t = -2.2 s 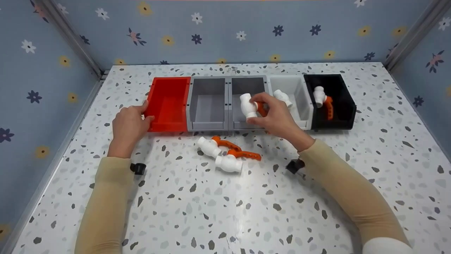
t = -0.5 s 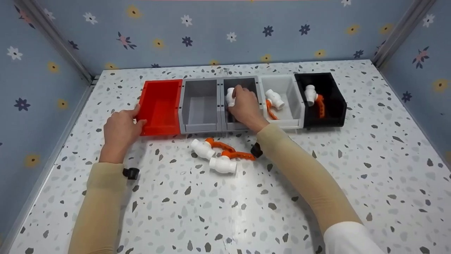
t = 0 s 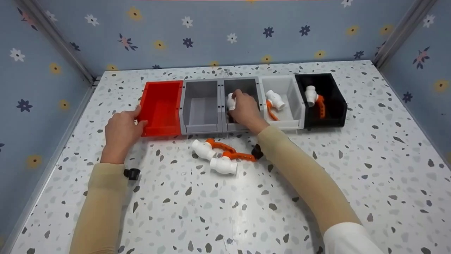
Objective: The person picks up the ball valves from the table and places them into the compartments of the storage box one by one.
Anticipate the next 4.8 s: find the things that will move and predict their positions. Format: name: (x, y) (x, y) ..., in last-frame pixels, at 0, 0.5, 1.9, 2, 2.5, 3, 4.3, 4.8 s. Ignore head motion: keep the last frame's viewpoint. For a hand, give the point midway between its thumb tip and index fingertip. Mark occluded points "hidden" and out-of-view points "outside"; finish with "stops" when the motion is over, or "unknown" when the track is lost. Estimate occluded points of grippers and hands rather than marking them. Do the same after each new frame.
right hand: (226, 101) (228, 100) (245, 86) (250, 86) (279, 85) (313, 76) (332, 96) (333, 97)

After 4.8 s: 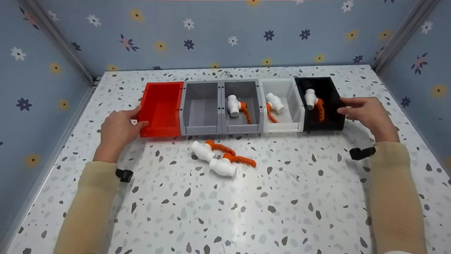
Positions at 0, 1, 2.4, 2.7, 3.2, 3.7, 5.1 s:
white ball valve with orange handle: (223, 167) (223, 167) (223, 167) (223, 167) (225, 166) (224, 167) (222, 157)
left hand: (139, 111) (164, 116) (219, 152) (223, 157) (226, 165) (224, 167) (222, 158)

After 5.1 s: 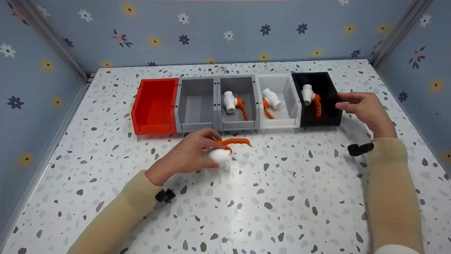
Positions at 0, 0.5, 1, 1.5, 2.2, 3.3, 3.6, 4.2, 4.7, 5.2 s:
white ball valve with orange handle: (218, 155) (209, 133) (200, 107) (199, 97) (203, 102) (206, 106) (206, 107) (206, 108) (202, 110) (202, 110)
left hand: (218, 155) (209, 132) (198, 106) (197, 96) (201, 100) (200, 106) (201, 107) (203, 112) (200, 120) (200, 135)

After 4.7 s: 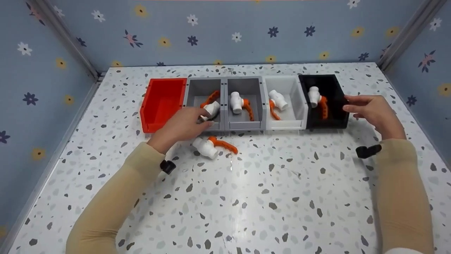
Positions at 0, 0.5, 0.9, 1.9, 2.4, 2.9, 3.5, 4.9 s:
white ball valve with orange handle: (206, 147) (206, 147) (206, 147) (207, 148) (207, 148) (203, 145) (197, 138) (157, 103)
left hand: (206, 119) (207, 134) (206, 144) (207, 147) (207, 147) (205, 145) (197, 137) (156, 99)

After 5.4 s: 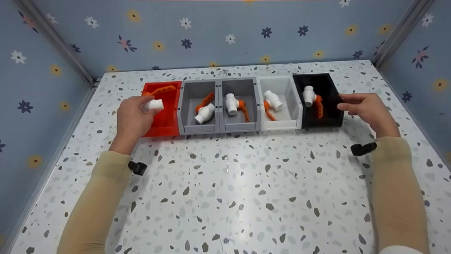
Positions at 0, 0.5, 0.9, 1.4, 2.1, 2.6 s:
white ball valve with orange handle: (152, 104) (161, 108) (165, 111) stops
left hand: (151, 99) (158, 104) (162, 109) (163, 109) (164, 107) (162, 105)

